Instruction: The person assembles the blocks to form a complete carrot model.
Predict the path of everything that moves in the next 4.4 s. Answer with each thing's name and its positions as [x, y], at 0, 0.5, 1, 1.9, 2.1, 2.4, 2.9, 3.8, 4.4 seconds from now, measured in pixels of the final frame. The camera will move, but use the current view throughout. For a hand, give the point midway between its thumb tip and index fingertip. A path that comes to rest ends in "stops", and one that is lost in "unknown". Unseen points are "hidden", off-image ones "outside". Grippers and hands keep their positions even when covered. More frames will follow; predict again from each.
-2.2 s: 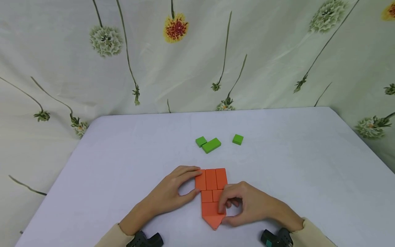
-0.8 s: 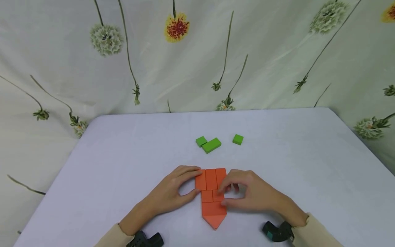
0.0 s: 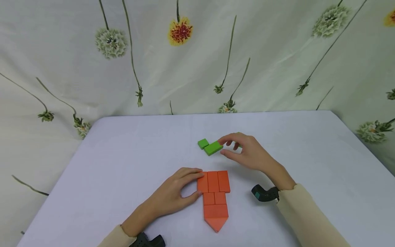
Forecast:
long green rectangular block: [214, 148] [214, 147] [213, 149] [213, 161] [213, 163] [212, 165] stops
right hand: [213, 149] [211, 144] [210, 147] [211, 160] [211, 162] [211, 164] [210, 165] [211, 161] [225, 140]

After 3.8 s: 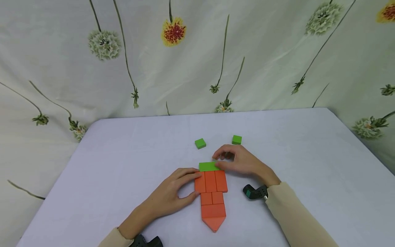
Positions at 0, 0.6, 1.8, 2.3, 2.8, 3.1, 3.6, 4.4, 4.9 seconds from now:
small green square block: [237, 140] [237, 140] [237, 139] [228, 147] [222, 157] stops
right hand: [208, 161] [221, 139] [228, 140] [221, 148] [214, 157] [213, 158] [213, 158] [212, 151] [201, 141]

